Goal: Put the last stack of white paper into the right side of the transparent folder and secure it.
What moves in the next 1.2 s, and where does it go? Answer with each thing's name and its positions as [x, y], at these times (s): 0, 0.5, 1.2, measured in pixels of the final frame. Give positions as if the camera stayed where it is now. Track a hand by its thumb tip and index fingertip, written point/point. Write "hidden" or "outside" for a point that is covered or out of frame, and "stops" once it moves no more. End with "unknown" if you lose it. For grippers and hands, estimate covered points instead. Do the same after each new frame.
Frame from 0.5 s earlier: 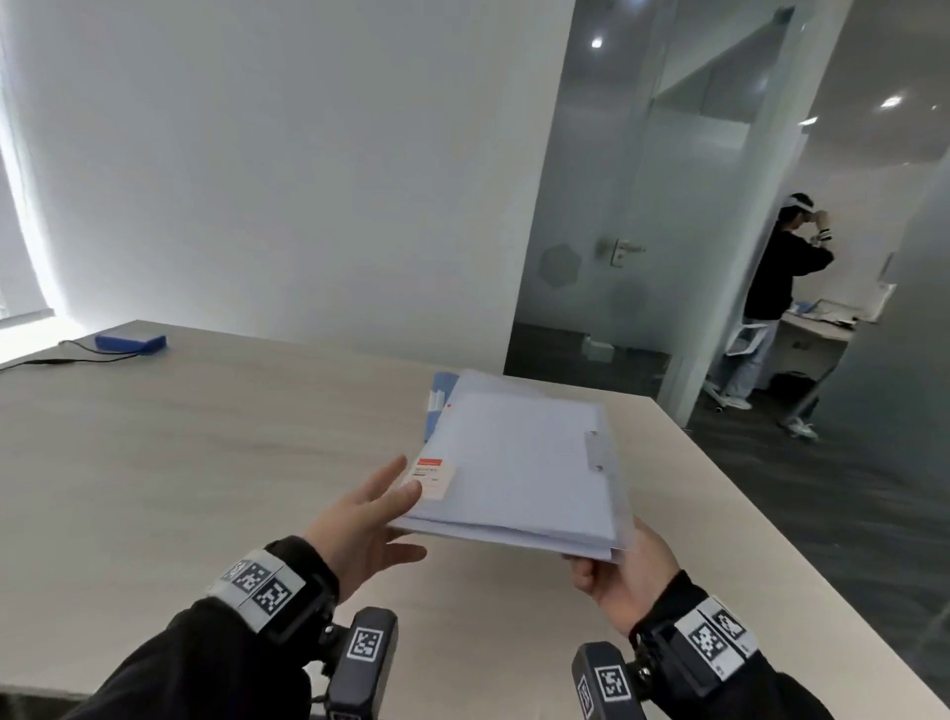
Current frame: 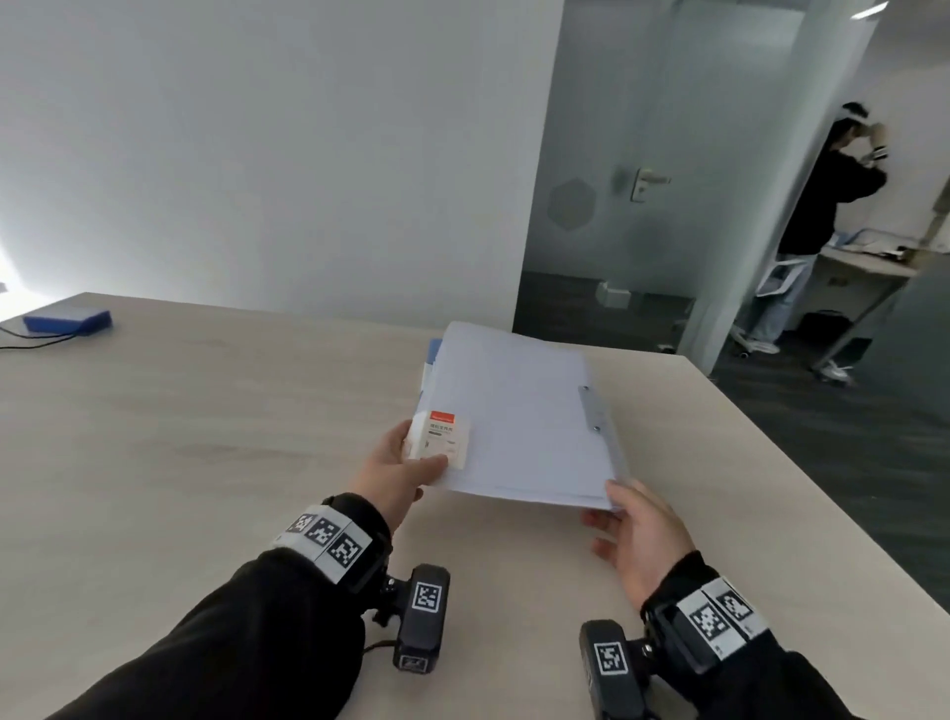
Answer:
transparent folder with white paper: [515, 419] [508, 386] [496, 383]
left hand: [443, 463]/[437, 426] [460, 391]/[448, 380] [443, 392]/[422, 383]
right hand: [609, 478]/[597, 475] [575, 421]/[576, 440] [568, 414]/[569, 398]

